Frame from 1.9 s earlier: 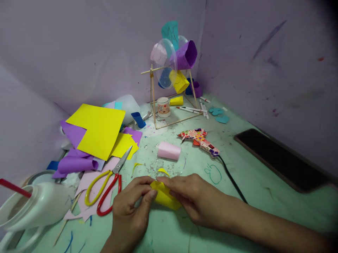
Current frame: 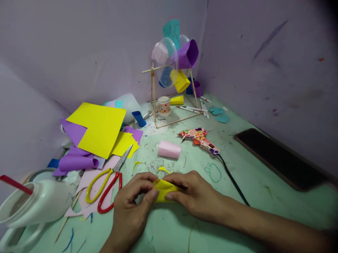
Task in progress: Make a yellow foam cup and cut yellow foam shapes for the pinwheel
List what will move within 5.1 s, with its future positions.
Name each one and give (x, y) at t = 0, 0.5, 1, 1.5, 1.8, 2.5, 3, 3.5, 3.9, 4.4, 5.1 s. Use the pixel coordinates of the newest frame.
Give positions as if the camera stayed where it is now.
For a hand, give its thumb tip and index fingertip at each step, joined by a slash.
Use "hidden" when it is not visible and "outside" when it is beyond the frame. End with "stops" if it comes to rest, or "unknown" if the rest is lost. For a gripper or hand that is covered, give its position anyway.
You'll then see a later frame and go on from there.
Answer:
yellow foam cup: (164, 190) (164, 189) (165, 187) (168, 188) (165, 204) (168, 211) (167, 209) (167, 210) (167, 210) (162, 193) (160, 187)
left hand: (156, 187)/(157, 194) (159, 191)/(158, 187) (145, 181)/(141, 167) (157, 187)/(159, 193) (158, 188)/(162, 199) (161, 194)/(162, 205) (160, 194)/(162, 206) (162, 195)/(163, 207) (162, 193)/(163, 203) (159, 190)/(152, 167) (166, 188)/(163, 181)
right hand: (168, 196)/(158, 191) (168, 193)/(158, 189) (167, 192)/(159, 184) (172, 176)/(162, 172) (170, 186)/(170, 191) (172, 193)/(171, 203) (170, 193)/(167, 203) (169, 195)/(167, 205) (168, 194)/(167, 204) (170, 180)/(170, 184) (172, 178)/(174, 186)

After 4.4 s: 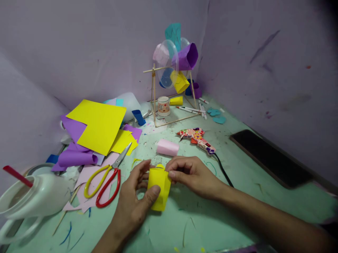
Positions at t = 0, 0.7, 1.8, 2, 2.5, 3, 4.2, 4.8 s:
yellow foam cup: (160, 188) (158, 182) (158, 182) (157, 184) (161, 184) (162, 183) (159, 180) (160, 183)
left hand: (157, 184)/(150, 163) (163, 183)/(161, 177) (169, 193)/(163, 176) (168, 190)/(163, 177) (169, 189)/(165, 182) (170, 185)/(165, 181) (148, 183)/(157, 178) (151, 186)/(160, 186)
right hand: (168, 175)/(167, 179) (169, 173)/(171, 181) (170, 175)/(167, 181) (166, 183)/(165, 178) (164, 187)/(167, 179) (166, 185)/(172, 182) (167, 181)/(165, 184) (169, 183)/(168, 189)

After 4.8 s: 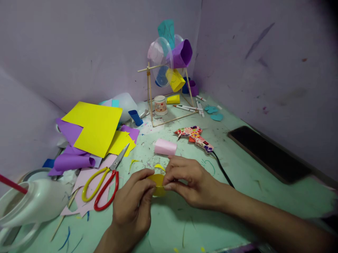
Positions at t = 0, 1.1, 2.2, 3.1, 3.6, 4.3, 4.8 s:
yellow foam cup: (157, 184) (158, 185) (158, 168) (165, 171) (160, 177) (160, 173) (160, 173)
left hand: (148, 187)/(156, 188) (151, 188)/(159, 185) (147, 172)/(147, 172) (157, 183)/(158, 172) (153, 177)/(156, 172) (157, 179)/(161, 172) (156, 178)/(162, 175)
right hand: (166, 184)/(165, 191) (166, 184)/(165, 192) (165, 172)/(168, 151) (164, 176)/(161, 159) (162, 188)/(159, 170) (160, 178)/(163, 167) (162, 176)/(166, 165)

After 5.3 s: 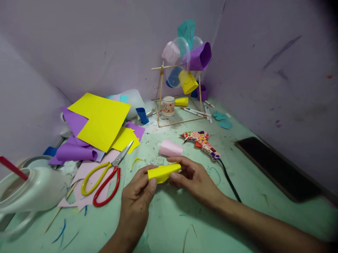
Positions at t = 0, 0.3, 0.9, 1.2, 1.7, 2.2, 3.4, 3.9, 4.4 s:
yellow foam cup: (164, 173) (158, 169) (148, 164) (144, 164) (142, 163) (146, 164) (148, 163) (144, 163) (154, 173)
floral hot glue gun: (201, 142) (201, 142) (200, 136) (196, 142) (176, 167) (173, 174) (177, 169) (189, 150) (204, 144)
left hand: (158, 178)/(163, 174) (151, 179)/(158, 187) (142, 171)/(148, 172) (138, 170)/(144, 180) (136, 169)/(142, 180) (143, 173)/(148, 182) (144, 176)/(150, 183) (138, 170)/(144, 175) (145, 171)/(149, 170)
right hand: (169, 175)/(166, 161) (203, 139)/(208, 137) (201, 149)/(204, 149) (197, 162)/(184, 154) (182, 180)/(185, 182) (182, 186)/(175, 188) (187, 179)/(187, 185) (193, 161)/(191, 158) (210, 137)/(214, 141)

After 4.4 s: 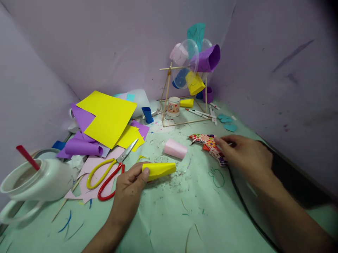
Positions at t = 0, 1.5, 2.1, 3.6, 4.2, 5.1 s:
yellow foam cup: (159, 170) (173, 177) (164, 172) (165, 178) (177, 186) (181, 190)
left hand: (150, 168)/(154, 167) (173, 186)/(175, 181) (160, 175)/(162, 167) (167, 188)/(150, 151) (177, 198)/(180, 177) (176, 194)/(185, 179)
right hand: (216, 139)/(220, 143) (175, 182)/(177, 162) (180, 169)/(182, 158) (176, 188)/(170, 175) (181, 216)/(173, 162) (179, 202)/(173, 180)

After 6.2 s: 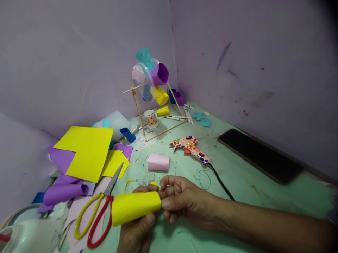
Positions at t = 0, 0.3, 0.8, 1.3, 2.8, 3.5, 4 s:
yellow foam cup: (136, 207) (137, 210) (140, 208) (143, 200) (146, 202) (147, 201) (149, 200)
pink foam cup: (158, 163) (158, 163) (158, 163) (158, 163) (166, 192) stops
left hand: (151, 211)/(145, 191) (154, 208)/(148, 194) (156, 211)/(150, 188) (151, 206)/(143, 184) (159, 215)/(158, 205) (164, 212)/(157, 202) (164, 215)/(159, 204)
right hand: (161, 211)/(162, 189) (158, 204)/(169, 192) (153, 215)/(151, 199) (155, 209)/(155, 193) (168, 214)/(159, 192) (167, 212)/(162, 195) (167, 211)/(162, 197)

